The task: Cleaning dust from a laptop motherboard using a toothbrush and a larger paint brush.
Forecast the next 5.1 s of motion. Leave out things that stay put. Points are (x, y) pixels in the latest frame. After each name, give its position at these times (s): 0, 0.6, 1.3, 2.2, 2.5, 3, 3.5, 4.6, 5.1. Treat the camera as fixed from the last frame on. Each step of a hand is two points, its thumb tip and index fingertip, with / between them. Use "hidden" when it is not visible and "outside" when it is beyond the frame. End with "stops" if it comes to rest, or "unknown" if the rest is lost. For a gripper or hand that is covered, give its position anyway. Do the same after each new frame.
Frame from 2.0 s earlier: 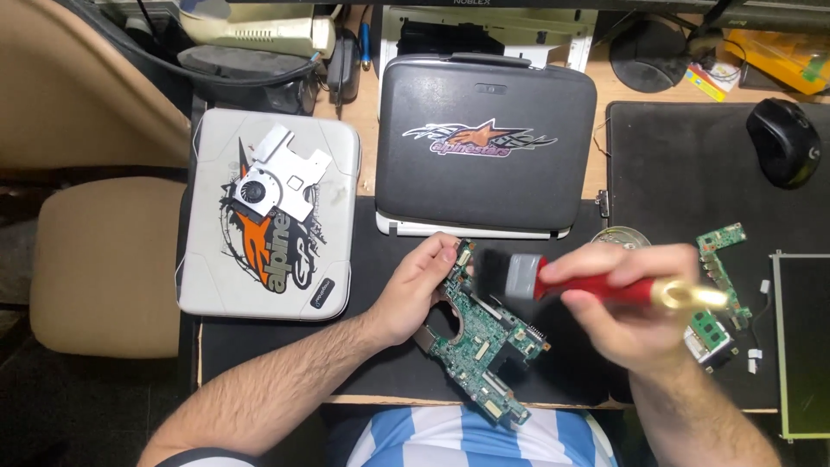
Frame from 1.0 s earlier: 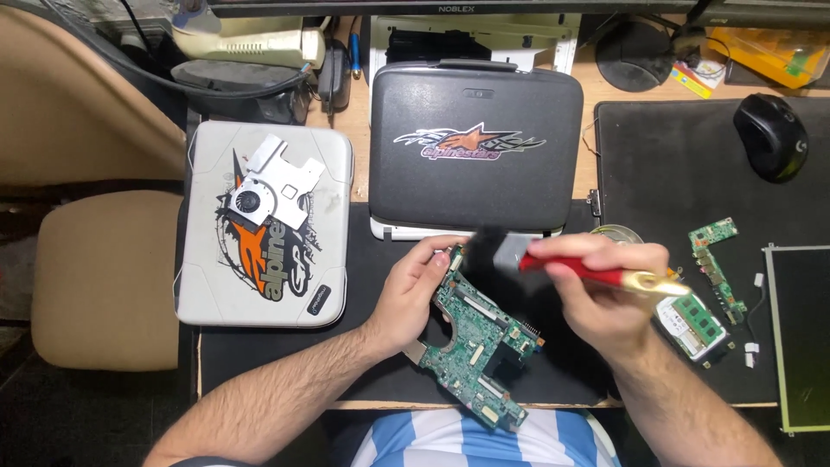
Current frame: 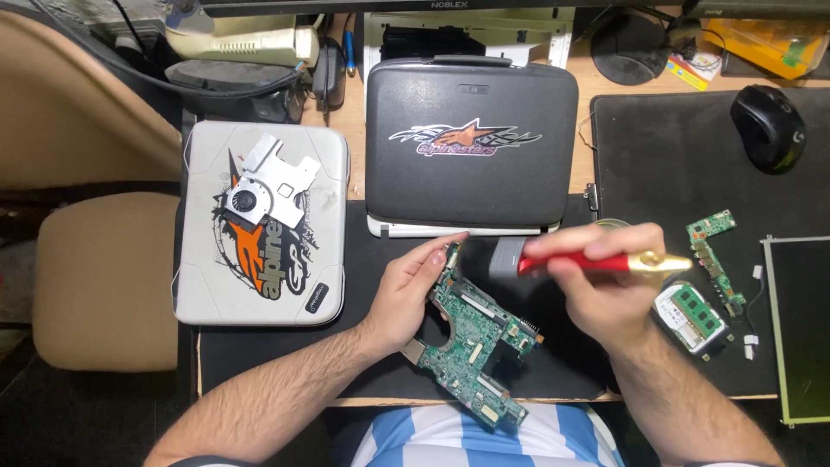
green laptop motherboard: (473, 340) (473, 346) (470, 341) (469, 320) (474, 289) (481, 258) (471, 301) (465, 273) (470, 285)
red-handled paint brush: (571, 262) (620, 228) (659, 165) (645, 176) stops
pink and white toothbrush: (505, 307) (505, 307) (505, 307) (505, 307) (505, 307) (505, 307) (505, 307) (615, 244) (544, 250)
left hand: (440, 255)/(463, 237) (446, 257)/(471, 242) (444, 251)/(472, 243) (422, 241)/(445, 238) (442, 258)/(455, 239) (439, 254)/(388, 192) (456, 287)/(459, 270) (458, 281)/(457, 263) (458, 292)/(468, 274)
right hand: (554, 260)/(595, 245) (602, 228)/(644, 222) (669, 214)/(642, 186) (504, 309)/(482, 279) (516, 281)/(504, 253) (523, 273)/(528, 243) (532, 271)/(504, 263) (595, 253)/(598, 231) (543, 246)/(560, 223)

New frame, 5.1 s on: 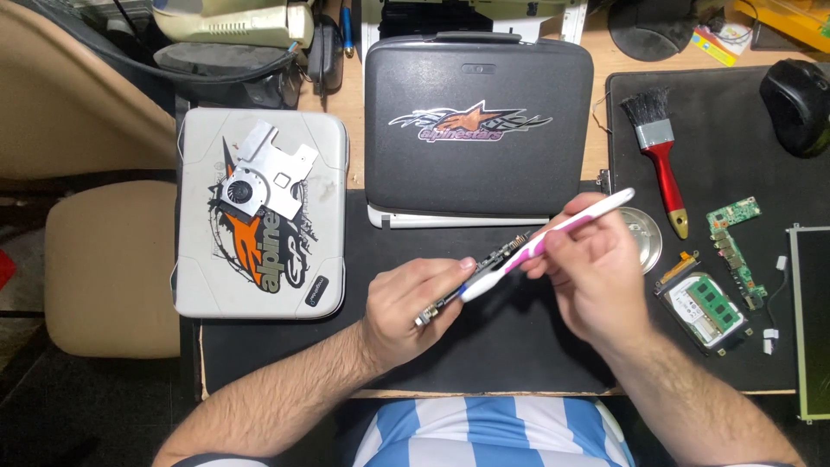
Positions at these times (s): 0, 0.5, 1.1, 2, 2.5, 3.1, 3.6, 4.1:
green laptop motherboard: (469, 279) (468, 273) (464, 269) (456, 269) (440, 292) (438, 293) (435, 287) (431, 289)
pink and white toothbrush: (547, 243) (554, 236) (570, 223) (550, 281) (537, 296) (548, 251) (517, 250) (519, 246)
left hand: (457, 285)/(467, 267) (458, 283)/(467, 260) (460, 277)/(470, 250) (456, 261)/(408, 211) (493, 316)/(478, 303) (491, 330)/(482, 301) (489, 324)/(481, 303) (486, 323)/(471, 304)
right hand: (548, 236)/(566, 211) (556, 226)/(578, 210) (578, 209)/(596, 196) (508, 289)/(507, 278) (508, 315)/(494, 308) (543, 251)/(530, 225) (508, 253)/(503, 219) (513, 245)/(508, 230)

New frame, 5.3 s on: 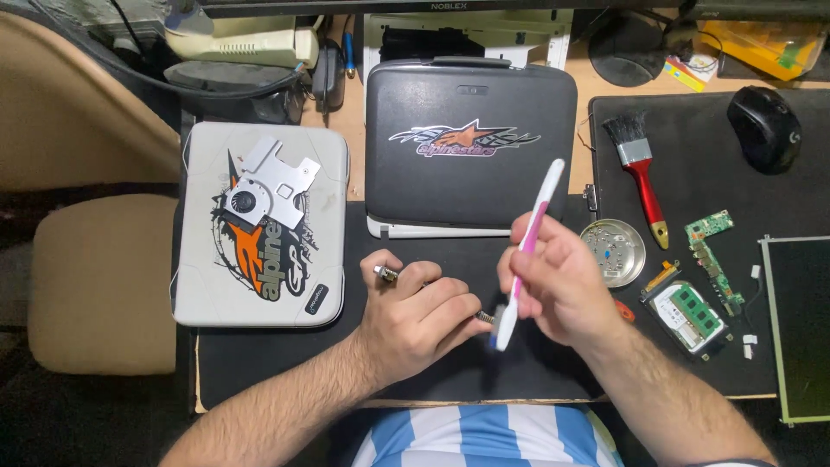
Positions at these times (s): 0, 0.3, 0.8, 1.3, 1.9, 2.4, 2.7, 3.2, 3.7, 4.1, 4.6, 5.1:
pink and white toothbrush: (528, 252) (528, 254) (539, 225) (509, 253) (511, 257) (533, 222) (521, 232) (509, 259) (527, 240) (511, 252) (519, 245) (529, 228)
right hand: (513, 252)/(512, 238) (512, 253)/(513, 237) (521, 226)/(522, 211) (492, 258)/(491, 239) (492, 264)/(491, 244) (514, 224)/(517, 210) (503, 232)/(503, 217) (490, 264)/(490, 245) (511, 239)/(510, 224) (496, 254)/(495, 236) (505, 244)/(502, 229) (515, 226)/(515, 213)

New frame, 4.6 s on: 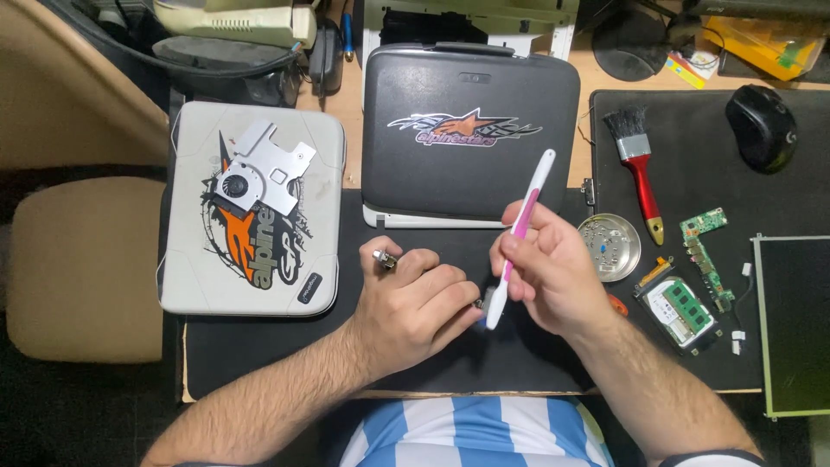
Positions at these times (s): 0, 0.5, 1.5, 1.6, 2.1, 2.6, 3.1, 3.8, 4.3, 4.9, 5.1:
red-handled paint brush: (639, 170) (639, 170) (639, 170) (639, 170) (639, 170) (639, 170) (641, 169) (710, 159) (624, 234) (598, 259) (576, 224)
pink and white toothbrush: (519, 237) (528, 220) (516, 247) (517, 232) (507, 246) (483, 259) (479, 270) stops
left hand: (485, 309)/(471, 300) (486, 311)/(473, 302) (482, 306)/(472, 302) (480, 305)/(469, 300) (481, 306)/(469, 302) (486, 319)/(475, 298) (492, 307)/(472, 298) (491, 304)/(470, 295) (489, 303)/(466, 294) (473, 290)/(464, 293) (485, 311)/(469, 298)
right hand: (504, 236)/(501, 220) (514, 218)/(513, 205) (497, 249)/(496, 231) (497, 235)/(499, 220) (484, 255)/(485, 230) (482, 278)/(474, 246) (636, 193)/(657, 182) (729, 165)/(822, 151) (598, 248)/(602, 222) (557, 273)/(550, 266) (535, 221)/(539, 228)

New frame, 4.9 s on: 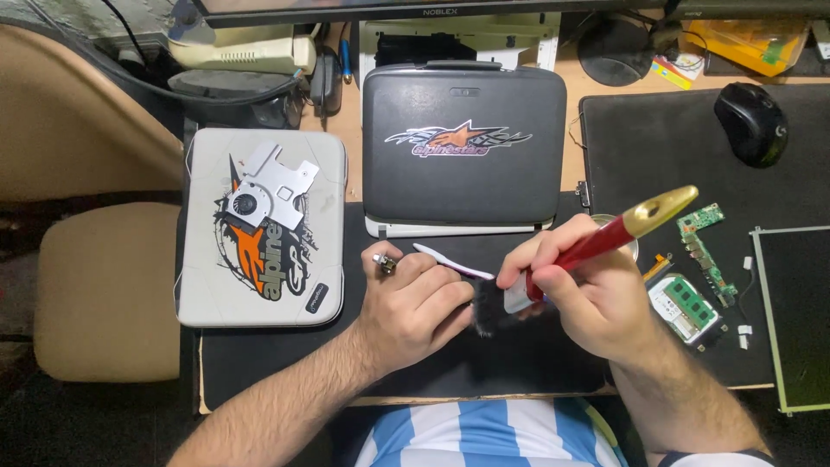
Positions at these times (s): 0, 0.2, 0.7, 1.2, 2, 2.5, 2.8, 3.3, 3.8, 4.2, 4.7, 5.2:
red-handled paint brush: (580, 253) (562, 222) (585, 250) (555, 236) (592, 227) (547, 246) (555, 251) (576, 232) (548, 230) (614, 330) (550, 366) (557, 396)
left hand: (470, 291)/(462, 295) (482, 311)/(467, 299) (480, 311)/(465, 300) (478, 305)/(467, 298) (482, 314)/(466, 298) (480, 310)/(468, 301) (479, 309)/(466, 302) (486, 315)/(469, 302) (485, 315)/(469, 301) (484, 291)/(476, 281) (472, 286)/(468, 280) (474, 284)/(471, 278)
right hand: (544, 269)/(540, 264) (525, 223)/(530, 229) (554, 256)/(549, 274) (522, 236)/(524, 257) (563, 236)/(543, 234) (515, 247)/(506, 266) (514, 251)/(509, 274) (535, 226)/(518, 251) (514, 224)/(510, 248) (560, 325)/(547, 302) (522, 358)/(515, 332) (532, 383)/(521, 354)

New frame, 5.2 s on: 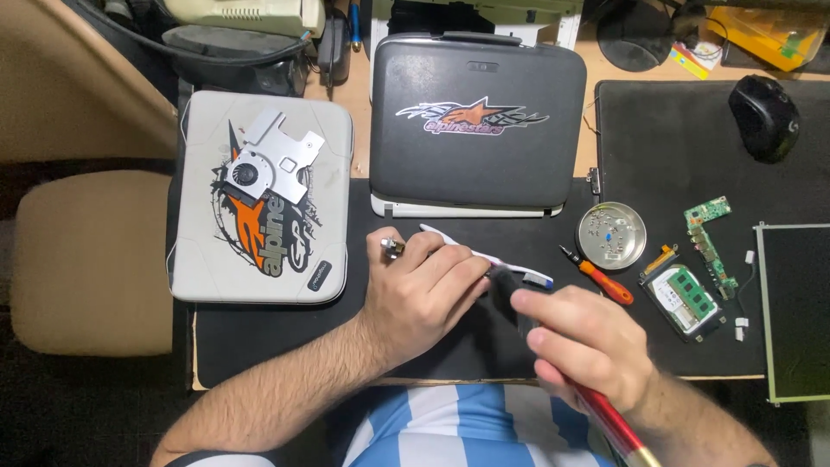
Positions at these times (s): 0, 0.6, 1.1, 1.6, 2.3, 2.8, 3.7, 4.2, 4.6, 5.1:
green laptop motherboard: (441, 262) (442, 261) (447, 266) (449, 265) (467, 261) (477, 275) (507, 215) (497, 233) (440, 197) (423, 184)
red-handled paint brush: (577, 383) (580, 376) (700, 248) (645, 145) (641, 163) stops
pink and white toothbrush: (485, 257) (485, 257) (485, 257) (485, 257) (485, 257) (485, 257) (485, 257) (485, 257) (506, 237) (534, 212)
left hand: (486, 268)/(482, 262) (486, 268)/(482, 265) (495, 273)/(483, 266) (485, 270)/(489, 260) (466, 264)/(476, 258) (433, 235)/(449, 238) (442, 240)/(445, 209) (466, 266)/(463, 250) (443, 250)/(432, 227) (429, 239)/(417, 210)
right hand: (546, 369)/(534, 339) (553, 372)/(537, 343) (666, 241)/(668, 213) (626, 147)/(650, 125) (501, 246)/(489, 243) (525, 220)/(507, 219) (533, 254)/(530, 193) (539, 271)/(523, 203) (501, 268)/(504, 260) (526, 230)/(521, 213)

